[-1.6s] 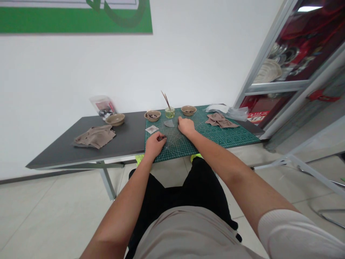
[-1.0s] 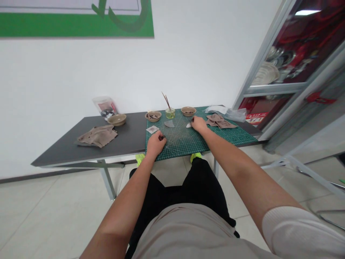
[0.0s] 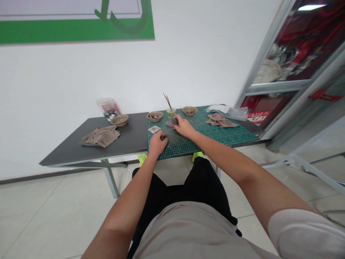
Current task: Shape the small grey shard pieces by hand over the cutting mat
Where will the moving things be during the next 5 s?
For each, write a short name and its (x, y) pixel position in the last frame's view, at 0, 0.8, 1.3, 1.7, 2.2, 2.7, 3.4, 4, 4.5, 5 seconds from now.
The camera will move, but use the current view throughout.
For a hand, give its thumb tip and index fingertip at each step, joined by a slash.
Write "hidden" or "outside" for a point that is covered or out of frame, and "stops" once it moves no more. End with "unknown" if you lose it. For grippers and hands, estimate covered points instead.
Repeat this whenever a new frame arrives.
brown and grey sandpaper piece: (174, 122) (177, 132) (176, 132) (179, 128) (175, 133) (171, 131) stops
right hand: (172, 124)/(173, 120) (187, 124)/(189, 116) (174, 137)/(174, 130) (177, 133)/(176, 133) (171, 134)/(173, 136) (165, 137)/(169, 129) (167, 134)/(168, 131) (166, 135)/(166, 132) (166, 135)/(167, 133) (167, 135)/(170, 134)

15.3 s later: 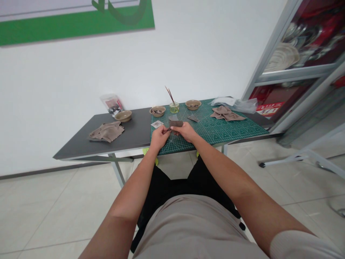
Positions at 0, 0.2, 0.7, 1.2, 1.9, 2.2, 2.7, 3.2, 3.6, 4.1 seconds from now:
left hand: (170, 132)/(166, 134) (170, 132)/(166, 135) (170, 132)/(167, 135) (170, 132)/(166, 135) (168, 131)/(168, 127) (169, 131)/(170, 126) (169, 132)/(170, 131) (170, 132)/(170, 134) stops

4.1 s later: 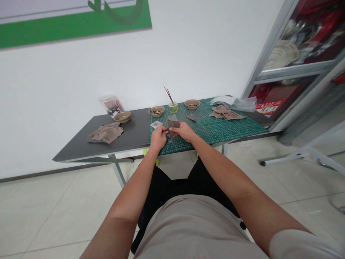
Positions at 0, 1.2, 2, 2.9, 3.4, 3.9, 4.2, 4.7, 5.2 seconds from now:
small dark brown shard: (166, 131) (166, 131) (166, 131) (162, 128) (160, 126) (161, 128) (162, 127) (171, 131) (171, 133)
brown and grey sandpaper piece: (174, 124) (175, 124) (176, 124) (177, 122) (173, 123) (170, 129) (169, 132) (172, 132) (173, 132)
left hand: (166, 132)/(166, 133) (166, 132)/(168, 132) (166, 132)/(168, 132) (167, 129)/(167, 127) (164, 127)/(164, 125) (165, 128)/(165, 125) (166, 128)/(165, 127) (172, 133)/(173, 130) (171, 133)/(173, 131)
right hand: (168, 129)/(168, 129) (169, 129)/(170, 127) (169, 130)/(169, 127) (171, 126)/(172, 124) (176, 126)/(174, 122) (168, 134)/(168, 123) (168, 131)/(167, 129) (174, 132)/(173, 132) (175, 132)/(176, 133)

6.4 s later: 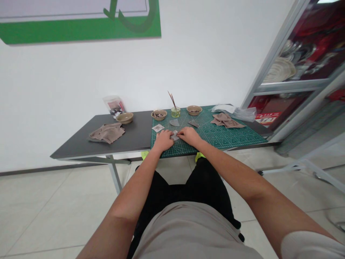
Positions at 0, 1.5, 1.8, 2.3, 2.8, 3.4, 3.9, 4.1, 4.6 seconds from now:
small dark brown shard: (172, 136) (170, 137) (170, 137) (166, 135) (162, 131) (163, 133) stops
brown and grey sandpaper piece: (175, 136) (173, 136) (173, 136) (173, 133) (175, 132) (180, 128) (175, 129) (170, 130) (171, 132)
left hand: (171, 139)/(174, 136) (172, 140)/(172, 135) (173, 140)/(172, 135) (169, 136)/(172, 133) (165, 133)/(166, 130) (167, 135)/(167, 132) (166, 135)/(167, 134) stops
right hand: (177, 136)/(177, 137) (175, 137)/(174, 138) (175, 139)/(174, 140) (171, 137)/(171, 130) (172, 137)/(176, 130) (177, 130)/(179, 127) (173, 131)/(173, 130) (170, 130)/(171, 132) (166, 134)/(167, 131)

